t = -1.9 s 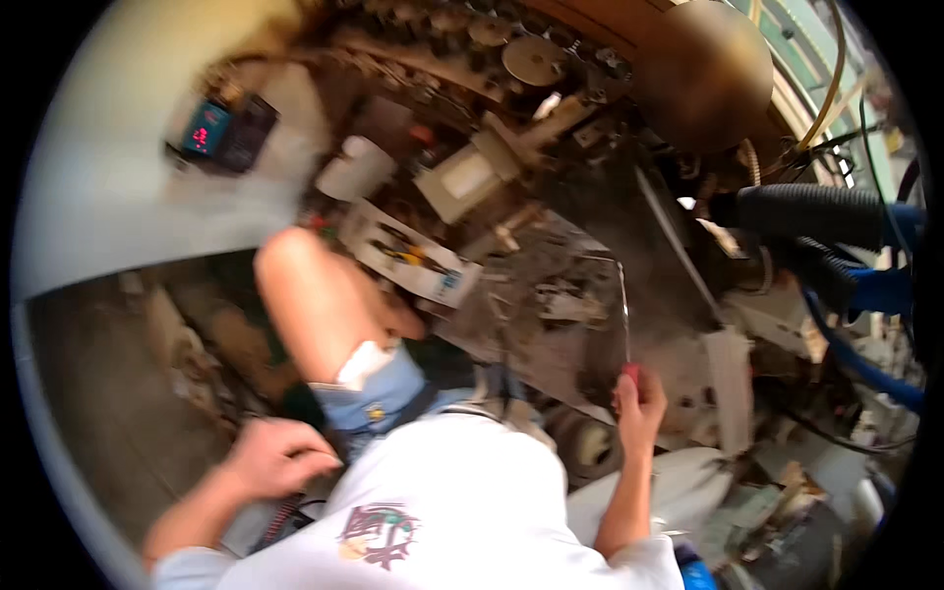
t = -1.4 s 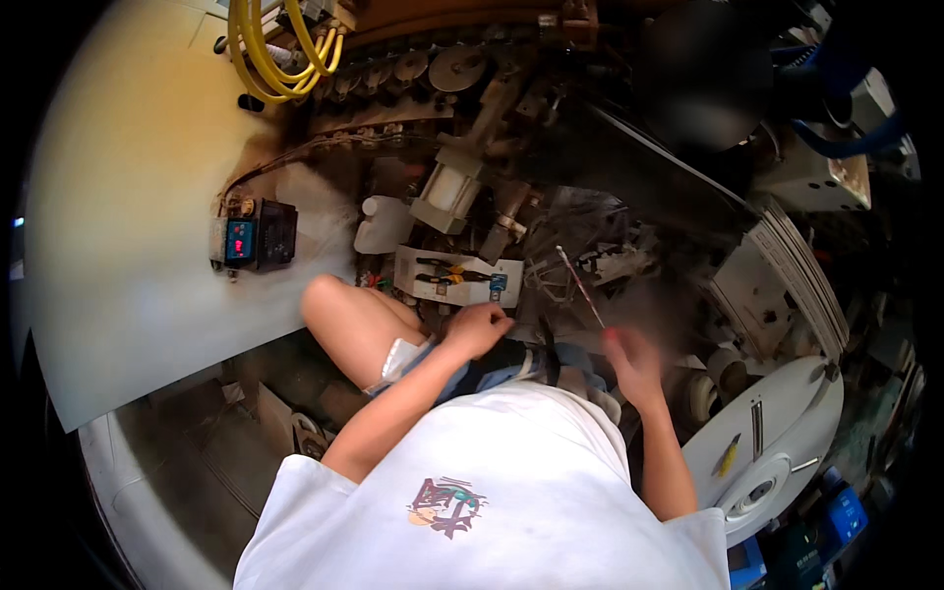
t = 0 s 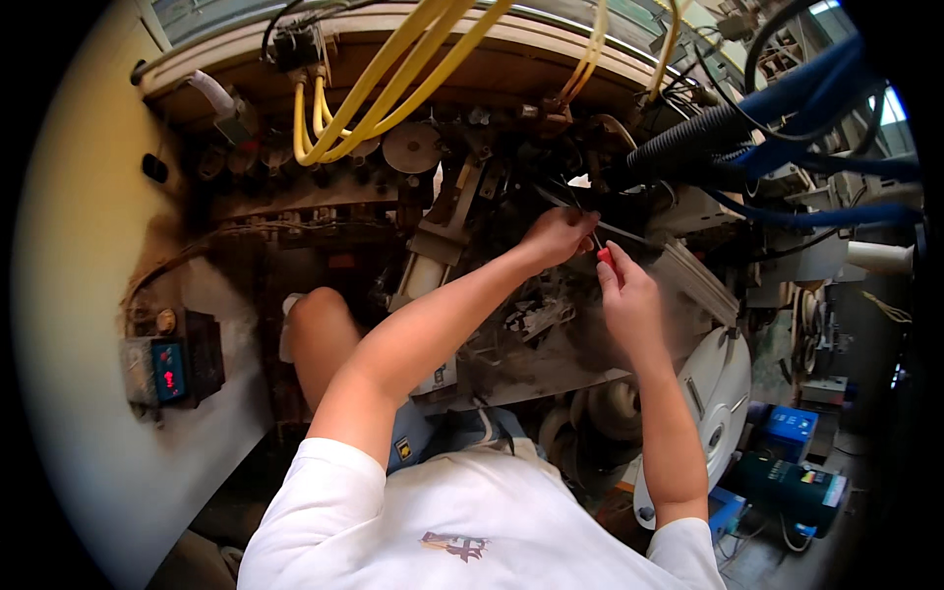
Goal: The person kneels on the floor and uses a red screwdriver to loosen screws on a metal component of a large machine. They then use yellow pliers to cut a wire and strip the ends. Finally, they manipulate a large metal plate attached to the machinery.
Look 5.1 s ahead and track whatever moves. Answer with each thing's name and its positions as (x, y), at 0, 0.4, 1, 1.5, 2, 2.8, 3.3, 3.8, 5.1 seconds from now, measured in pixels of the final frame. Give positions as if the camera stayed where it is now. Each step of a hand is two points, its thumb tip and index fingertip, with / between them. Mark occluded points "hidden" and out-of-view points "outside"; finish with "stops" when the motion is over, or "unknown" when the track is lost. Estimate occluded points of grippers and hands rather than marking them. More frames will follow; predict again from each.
red-handled screwdriver: (602, 251) (607, 219) (598, 220) (601, 216) (597, 218) (597, 217) (594, 220) (595, 212) (593, 212)
left hand: (597, 215)/(589, 236) (599, 184)/(594, 211) (594, 195)/(595, 216) (598, 192)/(595, 210) (588, 188)/(580, 204) (589, 189)/(583, 211) (589, 193)/(579, 216) (584, 189)/(581, 205) (584, 186)/(583, 202)
right hand: (606, 265)/(611, 245) (611, 230)/(614, 213) (601, 231)/(603, 215) (607, 228)/(609, 211) (598, 228)/(600, 209) (601, 229)/(602, 208) (596, 232)/(598, 214) (598, 218)/(599, 207) (598, 218)/(598, 205)

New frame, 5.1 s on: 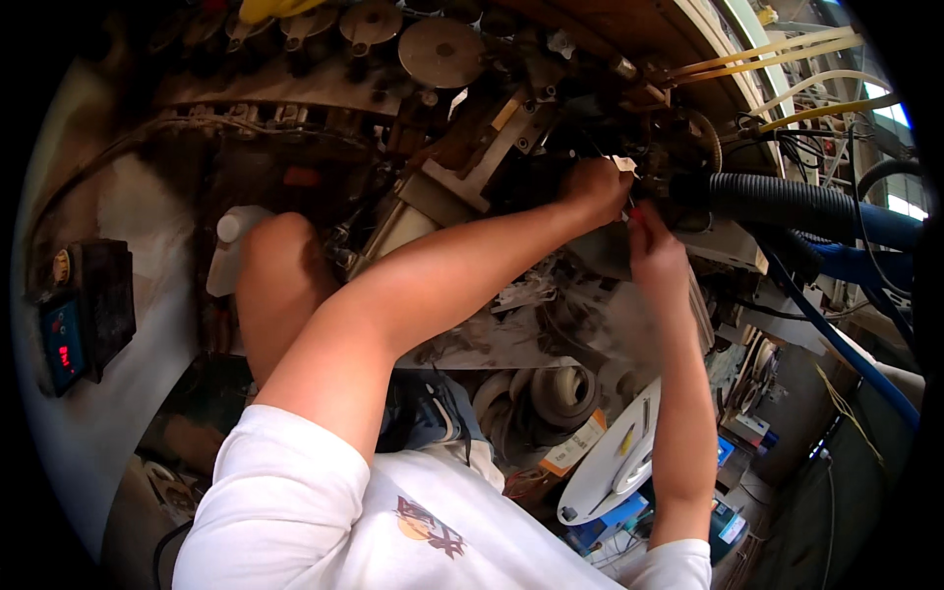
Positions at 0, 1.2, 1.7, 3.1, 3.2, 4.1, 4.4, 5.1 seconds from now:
red-handled screwdriver: (633, 211) (608, 337) (588, 363) (612, 224) (611, 216) (580, 200) (594, 227) (605, 205)
left hand: (630, 176)/(619, 191) (591, 296)/(567, 284) (618, 343)/(621, 308) (506, 275)/(504, 268) (493, 265)/(493, 259) (472, 257)/(471, 251) stops
right hand: (637, 222)/(640, 205) (601, 360)/(598, 345) (576, 392)/(600, 374) (615, 249)/(596, 220) (618, 239)/(597, 214) (581, 204)/(563, 199) (587, 236)/(573, 224) (611, 216)/(587, 209)

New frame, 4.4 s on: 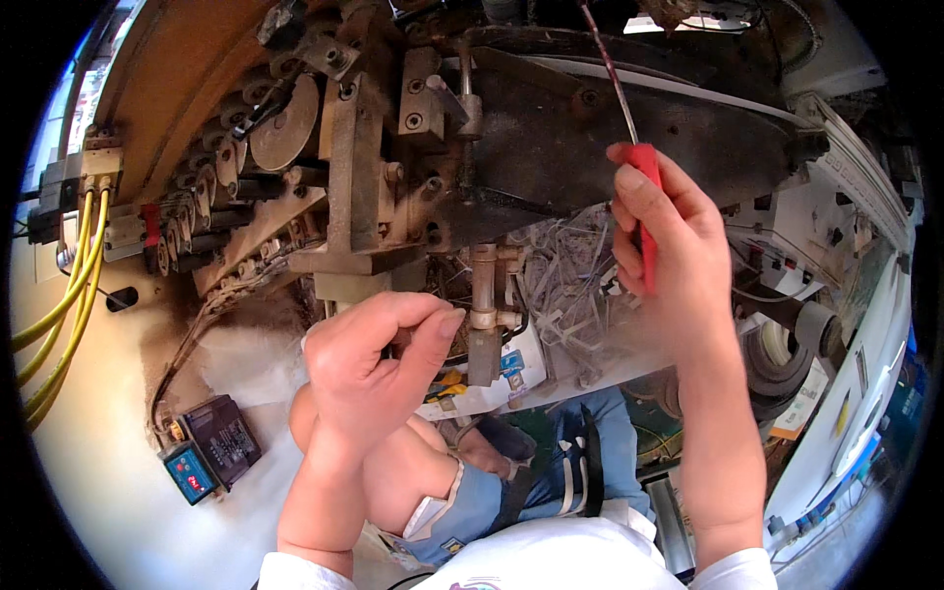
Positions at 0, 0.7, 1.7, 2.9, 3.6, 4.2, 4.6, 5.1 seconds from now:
red-handled screwdriver: (637, 145) (585, 102) (559, 69) (589, 90) (636, 94) (621, 133) (593, 134) (604, 152)
left hand: (446, 313)/(437, 309) (447, 308)/(439, 305) (463, 304)/(452, 301) (457, 286)/(450, 282) (588, 103)/(583, 114) (585, 31)/(590, 87) (584, 29)/(579, 88) (563, 32)/(573, 98)
right hand: (628, 169)/(609, 159) (604, 114)/(569, 132) (557, 58)/(553, 55) (588, 101)/(584, 71) (640, 157)/(643, 95) (629, 183)/(631, 141) (592, 166)/(593, 114) (599, 175)/(597, 98)

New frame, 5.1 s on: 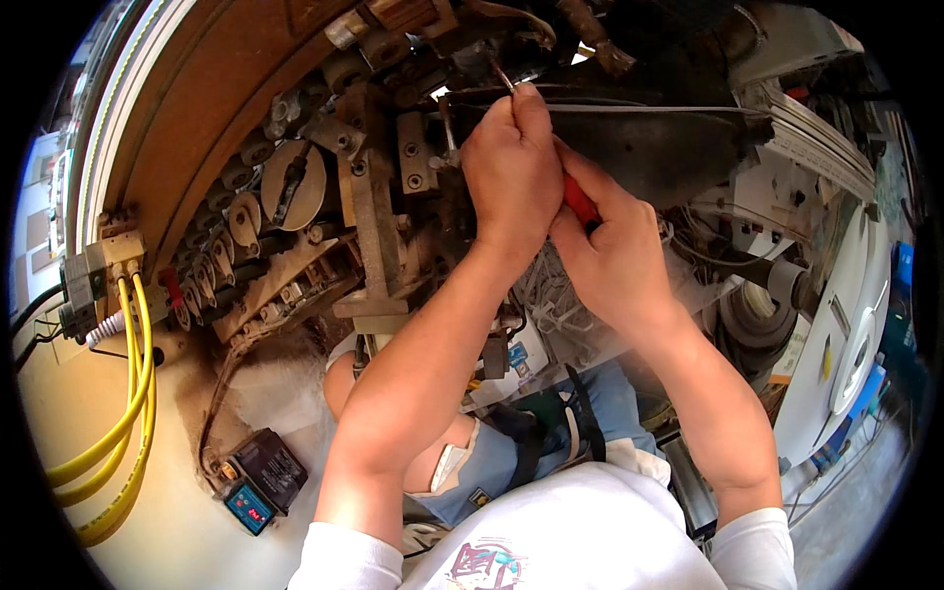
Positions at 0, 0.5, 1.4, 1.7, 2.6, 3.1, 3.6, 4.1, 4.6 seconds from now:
red-handled screwdriver: (569, 186) (553, 174) (555, 160) (539, 147) (705, 293) (711, 367) (735, 379) (704, 296) (609, 74)
small clump of pale debris: hidden hidden hidden hidden (642, 161) (660, 269) hidden hidden hidden
left hand: (526, 86)/(540, 137) (494, 85)/(520, 131) (516, 89)/(535, 133) (485, 84)/(517, 121) (674, 232)/(665, 215) (655, 289)/(651, 269) (656, 295)/(641, 282) (612, 298)/(602, 267) (563, 27)/(613, 53)
right hand: (567, 207)/(559, 143) (568, 200)/(546, 139) (565, 196)/(552, 153) (563, 186)/(538, 129) (706, 338)/(709, 292) (722, 405)/(732, 374) (738, 413)/(747, 383) (720, 347)/(719, 298) (636, 111)/(611, 57)

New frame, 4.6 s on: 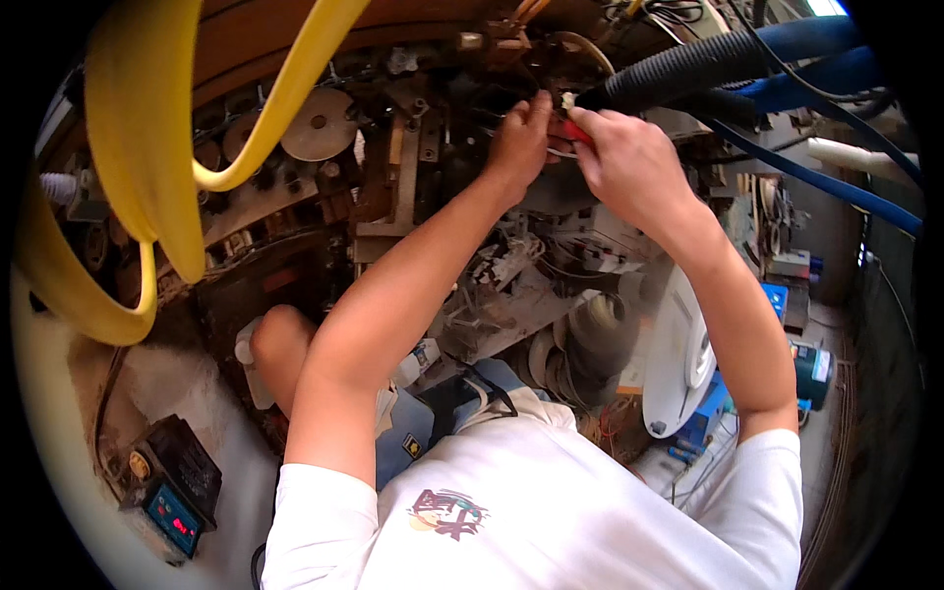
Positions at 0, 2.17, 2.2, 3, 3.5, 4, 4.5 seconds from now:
red-handled screwdriver: (568, 125) (548, 115) (549, 115) (564, 112) (550, 106) (544, 97) (541, 91)
left hand: (549, 94)/(562, 115) (546, 102)/(557, 109) (543, 97)/(557, 108) (549, 90)/(567, 112) (534, 85)/(554, 105) (530, 80)/(554, 99) (524, 77)/(550, 92)
right hand: (588, 144)/(581, 118) (568, 131)/(573, 122) (569, 130)/(573, 121) (576, 123)/(583, 119) (564, 118)/(569, 116) (566, 112)/(562, 106) (552, 103)/(557, 92)

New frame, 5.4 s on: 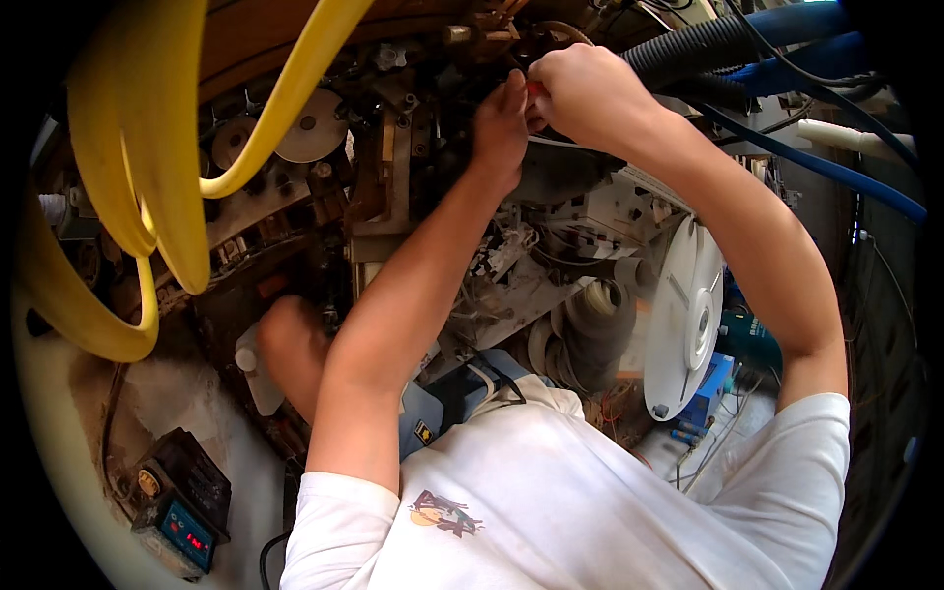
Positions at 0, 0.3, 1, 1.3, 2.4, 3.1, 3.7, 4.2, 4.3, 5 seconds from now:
red-handled screwdriver: (533, 88) (537, 89) (528, 89) hidden hidden hidden (533, 89) (547, 99) (549, 101) (569, 116)
left hand: (517, 73)/(543, 89) (521, 71)/(546, 90) (515, 71)/(543, 86) (516, 77)/(535, 81) (508, 73)/(536, 91) (514, 77)/(541, 88) (518, 72)/(546, 91) (525, 87)/(528, 80) (524, 86)/(525, 79) (553, 94)/(566, 120)
right hand: (544, 94)/(549, 89) (557, 105)/(554, 92) (556, 102)/(550, 93) (533, 102)/(540, 95) (547, 102)/(542, 92) (545, 103)/(539, 94) (558, 106)/(553, 95) (538, 97)/(531, 87) (534, 93)/(527, 84) (588, 136)/(586, 117)

